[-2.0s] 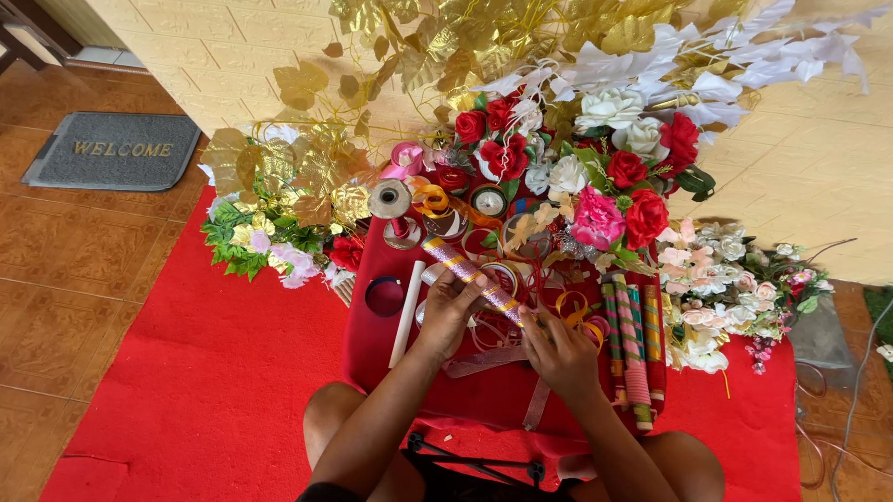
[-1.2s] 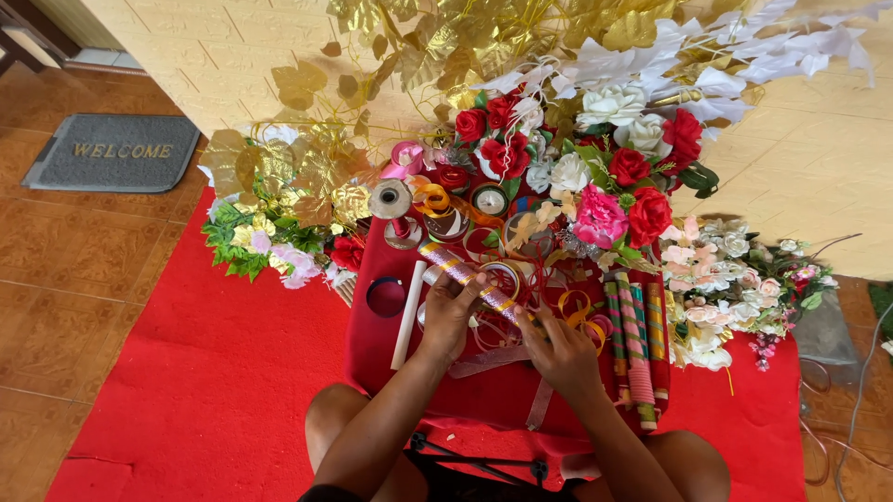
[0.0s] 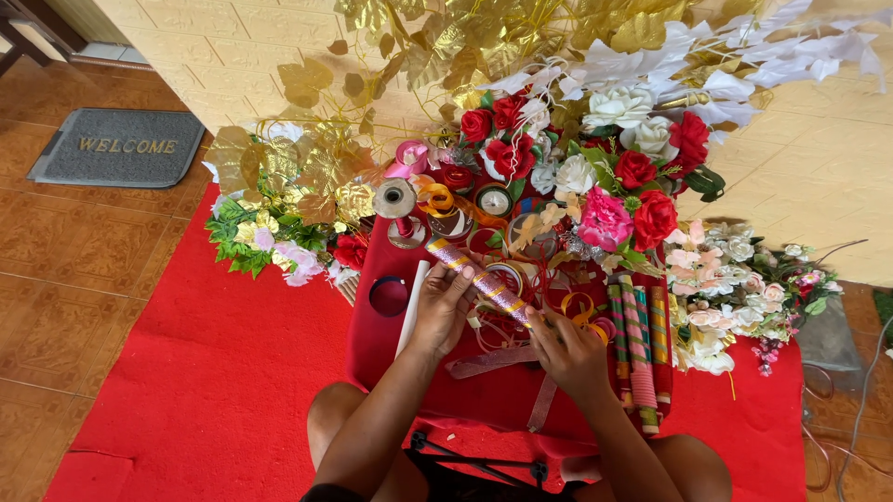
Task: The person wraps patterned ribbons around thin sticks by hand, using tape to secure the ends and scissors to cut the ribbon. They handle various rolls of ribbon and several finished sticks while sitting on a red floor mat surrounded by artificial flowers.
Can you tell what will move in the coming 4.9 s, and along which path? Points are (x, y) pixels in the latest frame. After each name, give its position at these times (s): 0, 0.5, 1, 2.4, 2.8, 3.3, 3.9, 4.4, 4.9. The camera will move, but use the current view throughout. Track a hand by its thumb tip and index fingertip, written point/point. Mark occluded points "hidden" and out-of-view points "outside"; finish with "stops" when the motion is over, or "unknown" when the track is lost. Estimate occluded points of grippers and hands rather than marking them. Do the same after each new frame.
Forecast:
stick wrapped in pink and gold ribbon: (487, 284) (488, 284) (494, 287) (502, 294) (499, 287) stops
left hand: (471, 267)/(468, 252) (473, 270)/(468, 254) (496, 291)/(500, 260) (486, 288)/(491, 260) (488, 279)/(489, 259) (506, 295)/(508, 276) (512, 299)/(515, 276) (514, 301)/(519, 283) (514, 297)/(516, 275)

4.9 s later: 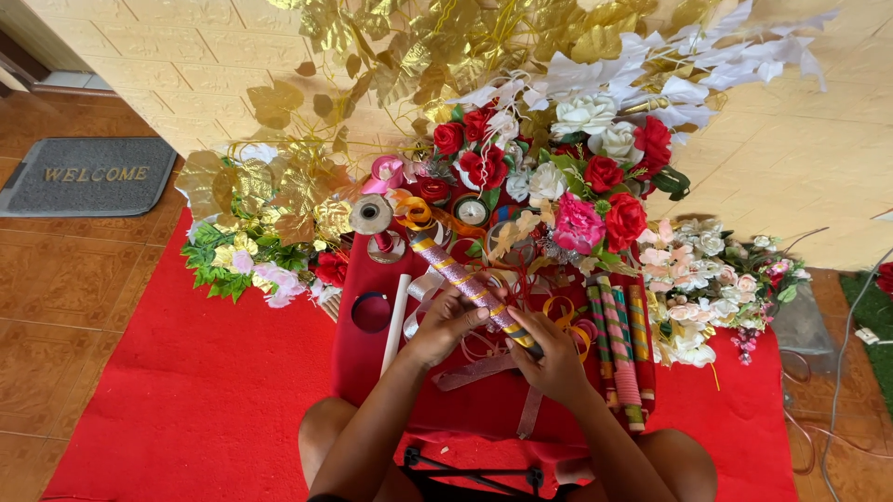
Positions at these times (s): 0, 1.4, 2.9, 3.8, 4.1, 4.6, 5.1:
stick wrapped in pink and gold ribbon: (476, 294) (486, 327) (471, 316) (474, 319) (475, 321) (472, 322) (467, 326)
left hand: (494, 307)/(496, 285) (501, 337)/(517, 329) (483, 326)/(488, 300) (486, 327)/(497, 307) (489, 322)/(504, 310) (491, 323)/(498, 313) (500, 326)/(496, 321)
right hand: (511, 340)/(507, 311) (532, 357)/(517, 324) (518, 334)/(511, 339) (517, 330)/(510, 336) (521, 324)/(510, 328) (537, 314)/(509, 324) (551, 313)/(510, 320)

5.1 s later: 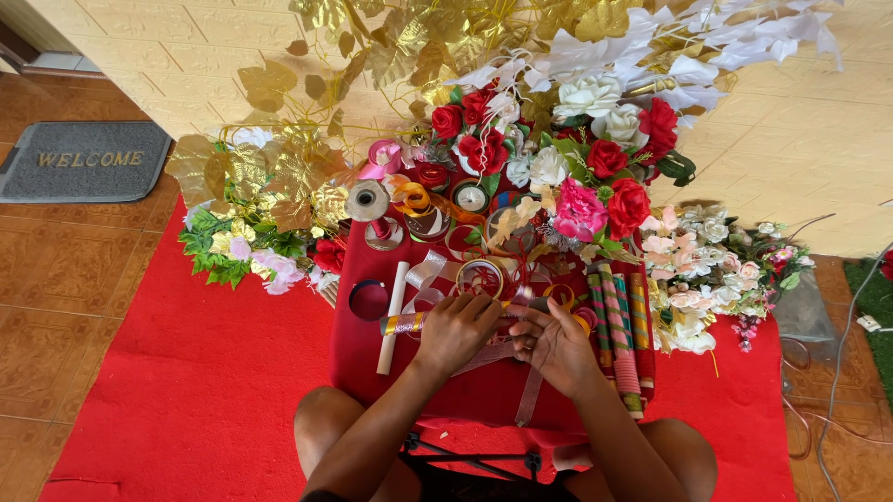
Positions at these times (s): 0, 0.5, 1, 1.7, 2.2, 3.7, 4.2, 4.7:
stick wrapped in pink and gold ribbon: (466, 315) (466, 313) (499, 344) (501, 353) (522, 353) (478, 333) stops
left hand: (500, 316)/(496, 311) (501, 316)/(496, 306) (510, 320)/(511, 328) (517, 322)/(512, 338) (527, 349)/(520, 349) (515, 342)/(511, 333) (510, 343)/(503, 330) (518, 346)/(507, 334)
right hand: (552, 302)/(511, 309) (573, 302)/(571, 291) (539, 343)/(550, 285) (541, 320)/(542, 317) (531, 320)/(529, 315) (531, 343)/(533, 338) (540, 331)/(546, 330) (538, 318)/(547, 324)

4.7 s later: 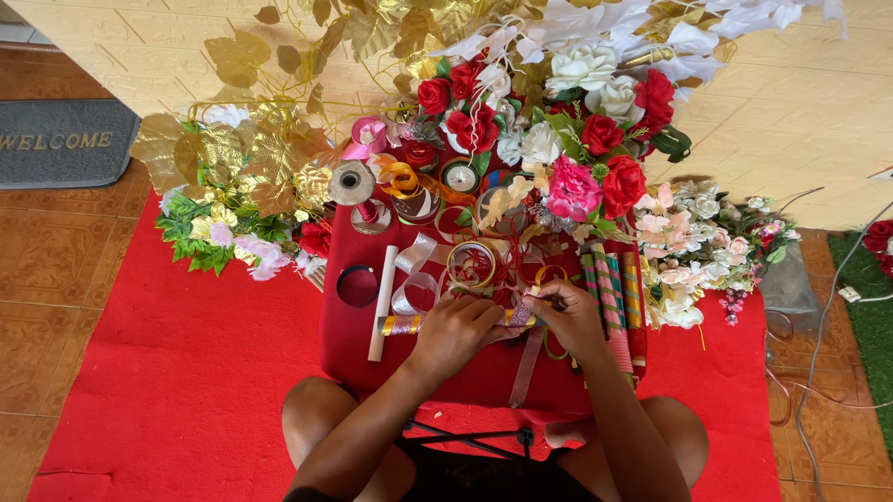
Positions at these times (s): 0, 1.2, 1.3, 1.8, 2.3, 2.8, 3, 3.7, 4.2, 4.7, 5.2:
stick wrapped in pink and gold ribbon: (472, 318) (479, 297) (473, 297) (475, 303) (474, 303) (472, 300) (471, 302) (464, 306) (458, 312) (460, 327) (463, 324)
left hand: (510, 329)/(499, 317) (512, 312)/(499, 284) (506, 307)/(502, 289) (506, 308)/(507, 290) (507, 307)/(508, 293) (506, 307)/(507, 287) (504, 310)/(501, 287) (518, 323)/(499, 288) (519, 323)/(497, 303) (526, 331)/(507, 313) (525, 332)/(512, 313)

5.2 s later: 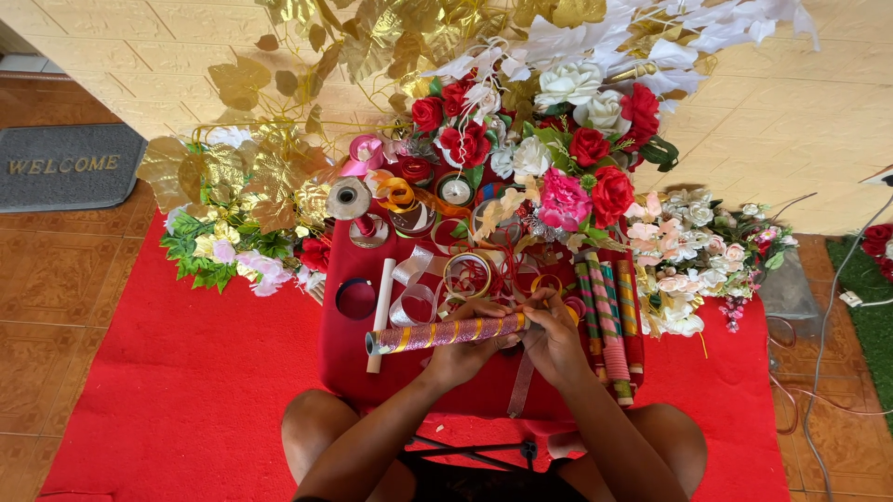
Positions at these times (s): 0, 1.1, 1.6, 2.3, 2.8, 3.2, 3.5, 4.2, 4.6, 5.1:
stick wrapped in pink and gold ribbon: (458, 330) (441, 273) (452, 272) (460, 303) (458, 294) (462, 295) (450, 294) (423, 291) stops
left hand: (518, 336)/(504, 318) (479, 295)/(472, 291) (458, 273)/(464, 264) (444, 261)/(457, 250) (438, 262)/(469, 258) (423, 259)/(460, 260) (426, 264)/(453, 263) (392, 262)/(423, 258) stops
right hand: (529, 307)/(536, 297) (501, 328)/(502, 304) (492, 325)/(493, 299) (475, 355)/(467, 328) (481, 340)/(472, 327) (481, 340)/(471, 324) (474, 348)/(464, 331) (475, 345)/(452, 337) (465, 349)/(448, 336) (475, 341)/(450, 330)

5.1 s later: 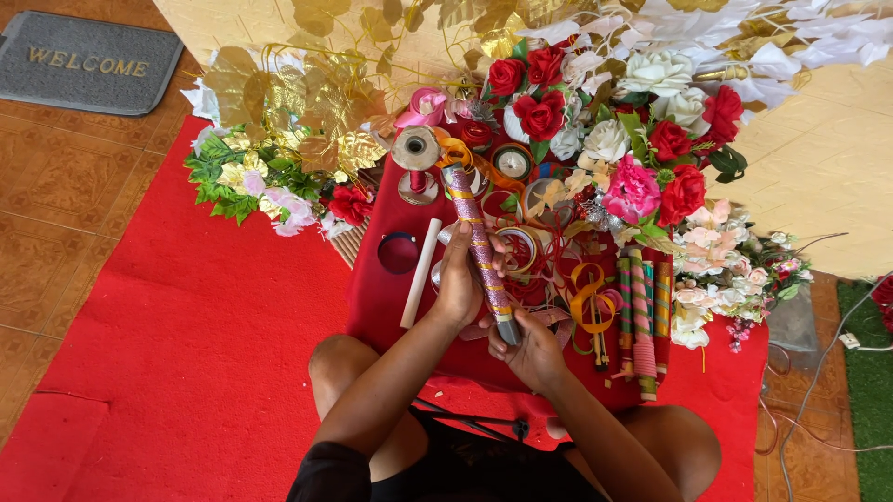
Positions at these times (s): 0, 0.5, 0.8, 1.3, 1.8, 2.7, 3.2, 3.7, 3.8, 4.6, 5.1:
stick wrapped in pink and gold ribbon: (481, 254) (482, 255) (461, 239) (427, 224) (431, 222) (453, 232) (523, 295) (536, 300) (540, 302) (542, 291) (543, 291)
thin pale pink ribbon strip: hidden hidden hidden (490, 252) (488, 253) (680, 314) (581, 268) (588, 278) (591, 283) (582, 269) (584, 250)
left hand: (465, 224)/(488, 222) (466, 226)/(487, 224) (443, 213)/(468, 210) (399, 195)/(426, 192) (406, 195)/(433, 193) (438, 201)/(461, 205) (539, 271)/(542, 277) (555, 289)/(554, 288) (556, 288)/(558, 291) (558, 302)/(545, 279) (554, 302)/(540, 278)
right hand: (518, 313)/(492, 298) (510, 318)/(494, 293) (542, 294)/(507, 266) (492, 252)/(497, 250) (495, 251)/(496, 245) outside (581, 262)/(584, 259) (603, 264)/(603, 261) (612, 262)/(615, 261) (577, 272)/(584, 269) (574, 269)/(581, 239)

